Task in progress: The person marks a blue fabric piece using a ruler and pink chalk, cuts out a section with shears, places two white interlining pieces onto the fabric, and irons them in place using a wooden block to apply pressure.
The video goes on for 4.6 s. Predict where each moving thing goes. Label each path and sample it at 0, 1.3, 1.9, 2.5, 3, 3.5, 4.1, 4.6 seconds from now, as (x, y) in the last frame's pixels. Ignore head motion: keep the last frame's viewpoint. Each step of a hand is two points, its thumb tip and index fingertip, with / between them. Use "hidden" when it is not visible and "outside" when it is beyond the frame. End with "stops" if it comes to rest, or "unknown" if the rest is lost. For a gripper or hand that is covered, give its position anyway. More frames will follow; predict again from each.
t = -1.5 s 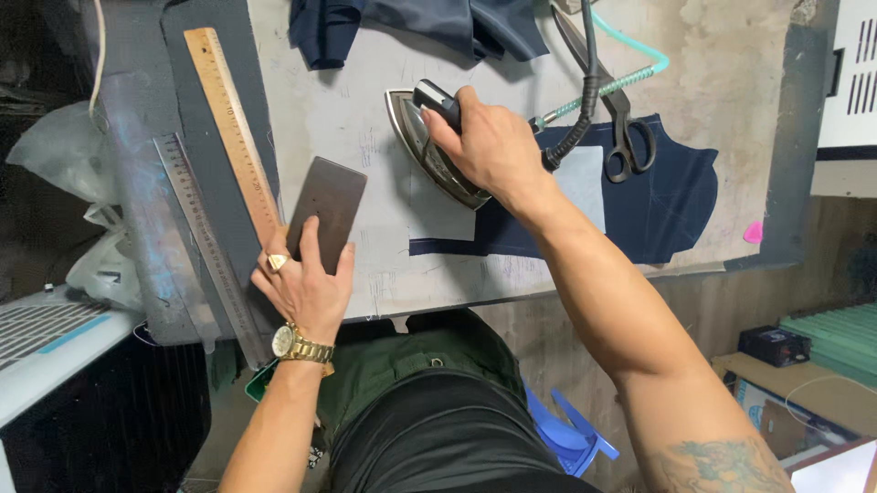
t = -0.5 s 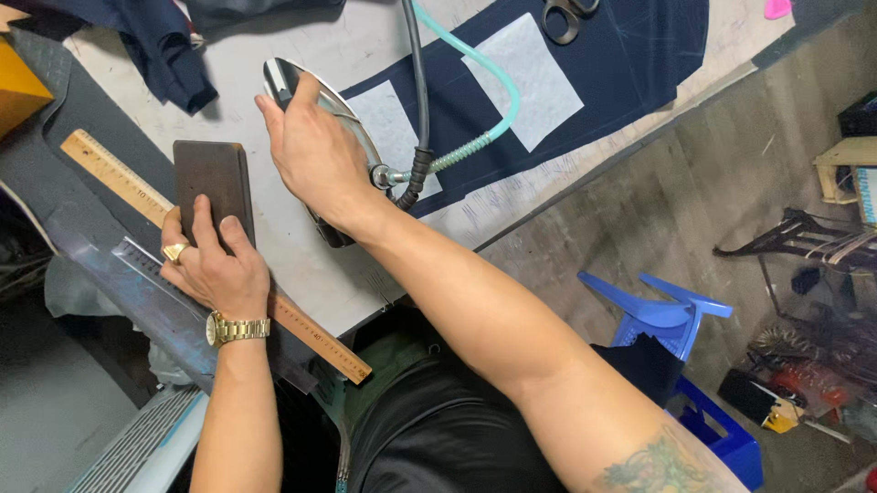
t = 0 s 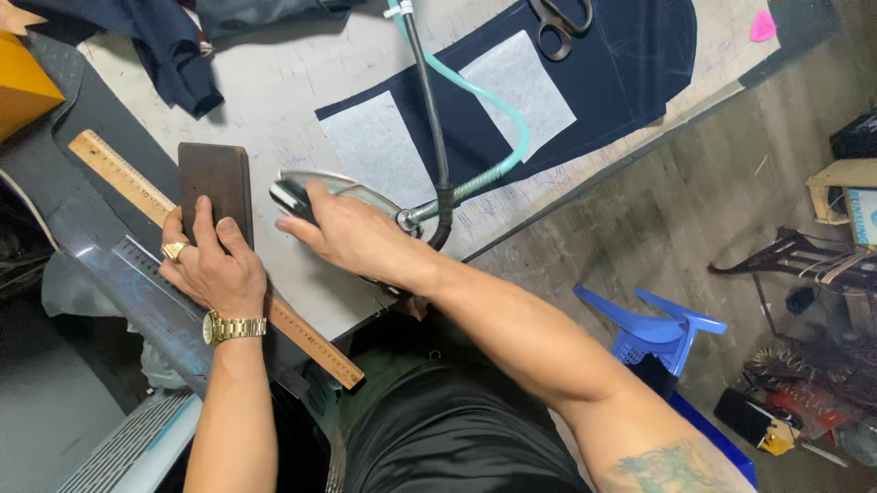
steam iron: (349, 222) (411, 195) (356, 140) (345, 126) (346, 125) (347, 127) (354, 125) (358, 111)
dark wooden block: (217, 203) (210, 204) (206, 198) (209, 198) (208, 199) (209, 199) (209, 196) (246, 209)
left hand: (223, 219)/(207, 199) (222, 223)/(200, 204) (219, 222)/(198, 204) (222, 222)/(200, 204) (221, 222)/(198, 204) (224, 221)/(199, 204) (226, 215)/(198, 200) (287, 221)/(237, 216)
right hand: (285, 216)/(298, 184) (382, 202)/(423, 182) (318, 147)/(369, 129) (304, 135)/(357, 117) stops

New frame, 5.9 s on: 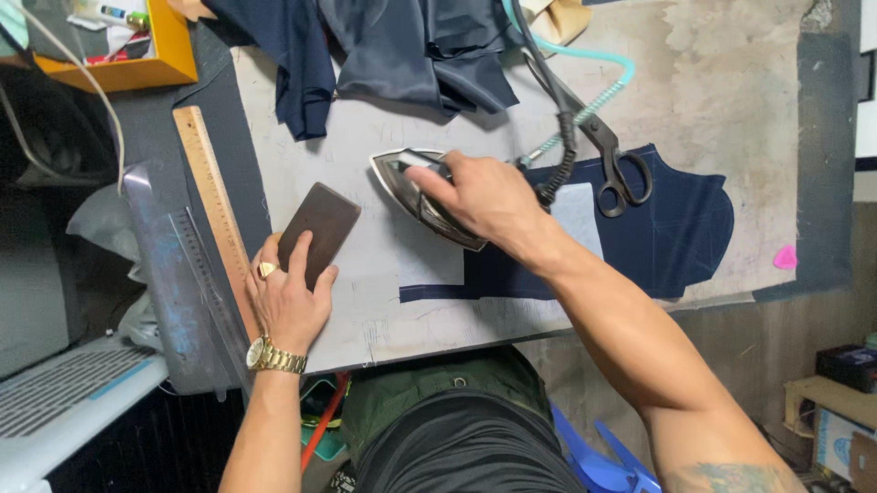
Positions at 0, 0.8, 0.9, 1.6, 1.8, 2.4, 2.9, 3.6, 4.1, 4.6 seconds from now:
steam iron: (441, 196) (449, 256) (439, 246) (430, 243) (427, 247) (425, 277) (430, 287) (432, 293) (443, 317) (687, 239)
dark wooden block: (317, 234) (423, 172) (421, 172) (422, 175) (423, 174) (423, 175) (422, 174) (422, 174) (448, 203) (477, 282)
left hand: (335, 266)/(308, 236) (411, 196)/(426, 174) (407, 190)/(426, 175) (400, 188)/(425, 175) (400, 185)/(426, 175) (401, 186)/(426, 174) (406, 193)/(423, 174) (407, 209)/(423, 173) (426, 233)/(444, 200) (474, 311)/(466, 280)
right hand: (416, 171)/(460, 193) (428, 266)/(462, 252) (408, 263)/(448, 250) (391, 260)/(432, 250) (388, 271)/(431, 252) (383, 310)/(430, 283) (386, 320)/(426, 299) (388, 326)/(429, 306) (407, 358)/(448, 336) (685, 199)/(713, 224)

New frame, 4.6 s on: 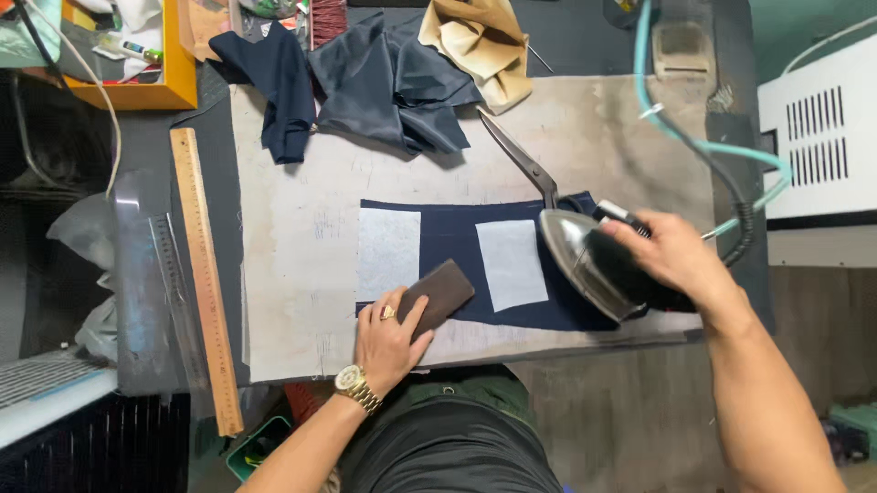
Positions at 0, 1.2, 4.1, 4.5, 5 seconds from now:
steam iron: (610, 263) (645, 147) stops
dark wooden block: (432, 300) (343, 259) (214, 145) stops
chalk-marked navy fabric piece: (504, 267) (511, 257) (579, 257) stops
large navy fabric piece: hidden hidden (249, 259) (253, 243) (272, 248)
left hand: (428, 327)/(421, 297) (378, 275)/(348, 260) outside (25, 247)/(5, 273) (410, 272)/(418, 244)
right hand: (602, 226)/(628, 249) (543, 217)/(543, 200) (473, 230)/(469, 223) (354, 274)/(355, 257) (552, 235)/(560, 229)

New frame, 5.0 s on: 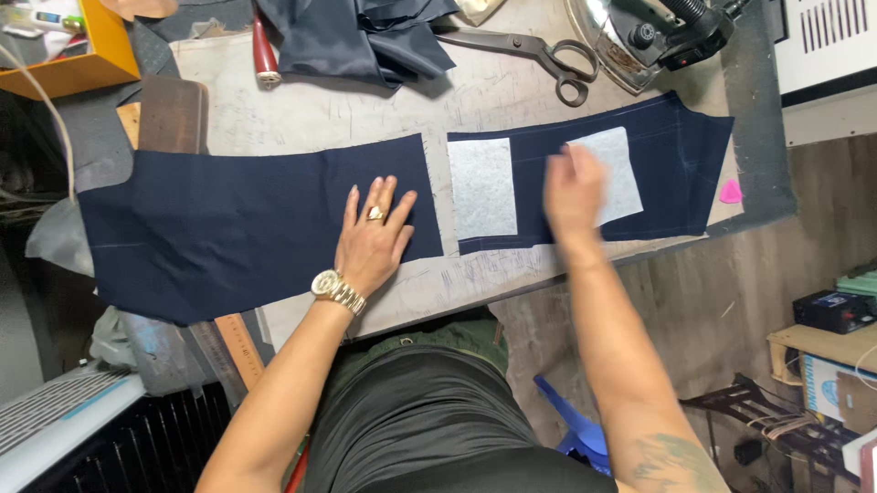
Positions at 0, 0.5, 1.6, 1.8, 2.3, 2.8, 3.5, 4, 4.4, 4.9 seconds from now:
white interlining piece: (606, 175) (588, 162) (405, 193) stops
left hand: (411, 224)/(415, 192) (450, 229)/(451, 198) (417, 208)/(412, 168) (417, 209)/(415, 170) (414, 206)/(408, 168) (409, 206)/(403, 169) (404, 212)/(399, 174) (402, 210)/(396, 171) stops
right hand: (555, 156)/(563, 148) (577, 170)/(589, 155) (438, 202)/(443, 184) (427, 192)/(430, 172) (416, 195)/(419, 169) stops

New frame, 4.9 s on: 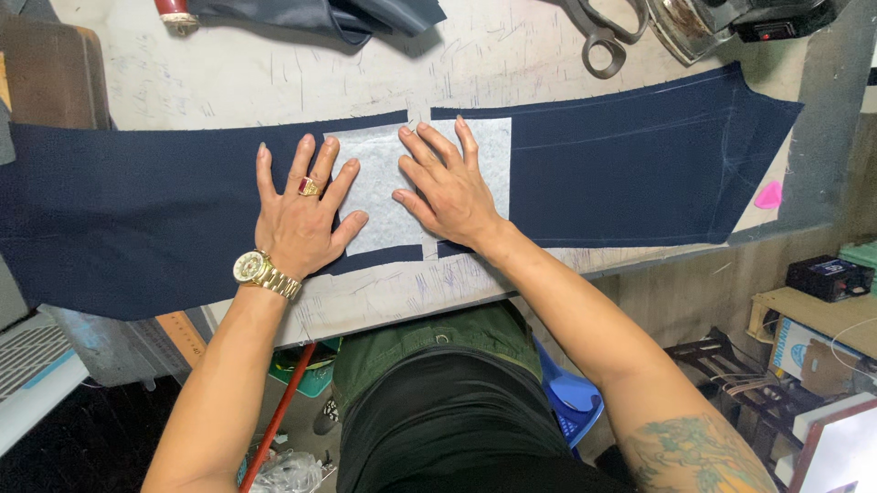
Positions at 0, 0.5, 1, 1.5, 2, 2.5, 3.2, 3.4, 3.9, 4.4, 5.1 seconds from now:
steam iron: (726, 22) (726, 22) (726, 22) (726, 22) (776, 11) (390, 233) (377, 226) (336, 223) (330, 191) (346, 274) (269, 218)
dark wooden block: (56, 75) (56, 75) (56, 75) (56, 75) (56, 75) (56, 75) (56, 75) (49, 67) (44, 57) outside (178, 274)
chalk-marked navy fabric piece: (603, 170) (603, 170) (660, 179) stops
white interlining piece: (471, 175) (471, 175) (570, 181) (568, 174) stops
white interlining piece: (375, 189) (374, 189) (376, 196) (370, 207) stops
left hand: (366, 210)/(359, 160) (366, 212)/(359, 161) (368, 214)/(362, 165) (365, 214)/(355, 166) (363, 216)/(354, 161) (361, 215)/(352, 164) (263, 164)/(235, 125) (120, 95)/(46, 50) (96, 86)/(29, 21) outside (218, 287)/(159, 260)
right hand: (389, 192)/(398, 162) (388, 193)/(397, 163) (610, 159)/(637, 138) (771, 29)/outside outside (386, 181)/(421, 183) (393, 187)/(428, 171) (319, 219)/(366, 193) (305, 185)/(360, 174) (308, 305)/(350, 275) (221, 232)/(275, 187)

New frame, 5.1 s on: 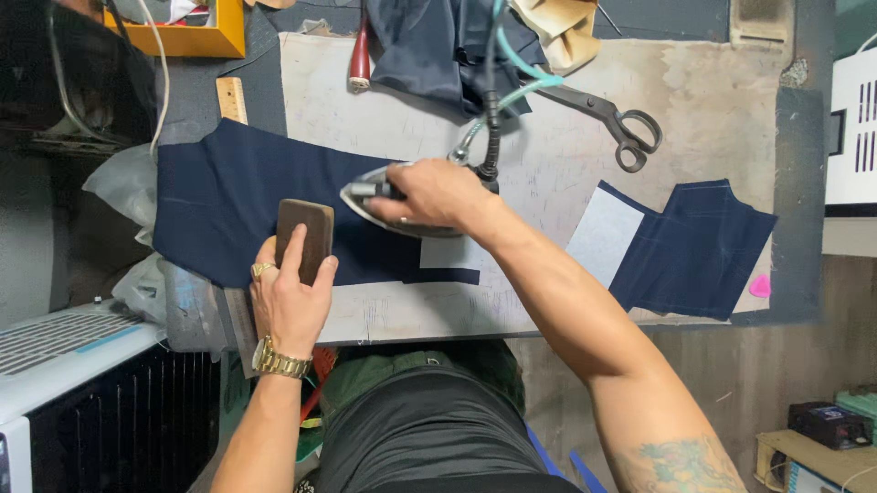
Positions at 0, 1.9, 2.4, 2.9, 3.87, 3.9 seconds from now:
steam iron: (408, 200) (466, 195) (465, 182) (463, 183) (457, 174) (458, 172)
dark wooden block: (302, 246) (339, 229) (339, 229) (339, 229) (343, 214) (344, 212)
left hand: (332, 260)/(302, 227) outside unknown
right hand: (369, 206)/(403, 189) (432, 180)/(460, 177) (433, 172)/(460, 167) (429, 169)/(463, 166) stops

